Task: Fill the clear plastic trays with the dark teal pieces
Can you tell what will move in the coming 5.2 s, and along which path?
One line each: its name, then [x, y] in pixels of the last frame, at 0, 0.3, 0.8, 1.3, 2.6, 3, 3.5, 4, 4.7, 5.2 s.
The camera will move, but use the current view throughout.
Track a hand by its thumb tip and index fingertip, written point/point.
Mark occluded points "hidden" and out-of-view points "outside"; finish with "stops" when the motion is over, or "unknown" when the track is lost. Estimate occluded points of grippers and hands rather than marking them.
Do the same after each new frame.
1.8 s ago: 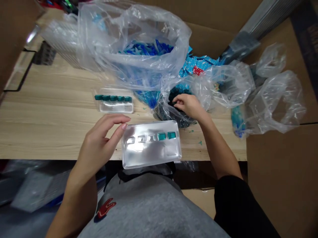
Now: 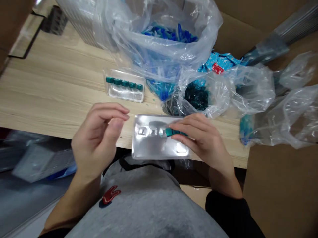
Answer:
dark teal piece: hidden hidden hidden hidden [179, 127] [179, 127] [178, 127] [178, 127] [151, 130] [152, 131]
dark teal piece: hidden hidden hidden hidden [169, 129] [165, 132] [159, 128] [151, 127] hidden hidden
left hand: [118, 116]/[129, 119] [116, 117]/[127, 121] [112, 116]/[124, 121] [122, 119]/[128, 123] [163, 129]/[176, 116] [157, 129]/[174, 118] [152, 129]/[173, 117] [150, 124]/[154, 123] [127, 126]/[134, 119] [142, 133]/[147, 127]
right hand: [169, 137]/[164, 129] [160, 135]/[163, 132] [193, 98]/[188, 97] [189, 105]/[183, 103] [173, 131]/[176, 126] [174, 128]/[168, 128] [166, 135]/[160, 134] [171, 126]/[166, 119] [156, 135]/[150, 136] [149, 137]/[145, 123]

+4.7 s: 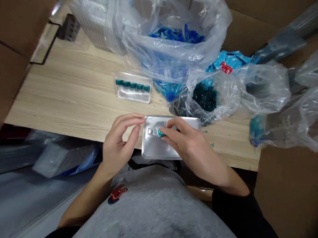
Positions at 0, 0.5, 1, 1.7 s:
dark teal piece: hidden hidden [161, 132] [150, 133]
left hand: [138, 127]/[145, 120] [152, 134]/[157, 129] [157, 135]/[161, 126] [147, 133]/[152, 128]
right hand: [166, 136]/[159, 137] [160, 139]/[156, 125] [165, 138]/[155, 109] [177, 122]/[175, 120]

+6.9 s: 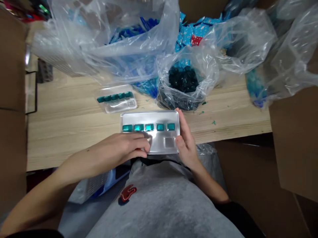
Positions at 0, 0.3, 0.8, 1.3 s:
clear plastic tray: [151, 133] [150, 132] [146, 133] [47, 98]
dark teal piece: [150, 127] [149, 127] [145, 127] [37, 90]
dark teal piece: [139, 128] [139, 127] [133, 127] [21, 96]
dark teal piece: [127, 128] [127, 128] [121, 126] [6, 101]
left hand: [148, 150]/[146, 157] [147, 148]/[146, 157] [143, 154]/[146, 160] [72, 123]/[82, 109]
right hand: [176, 137]/[178, 108] [174, 139]/[180, 108] [157, 157]/[181, 112] [192, 113]/[197, 91]

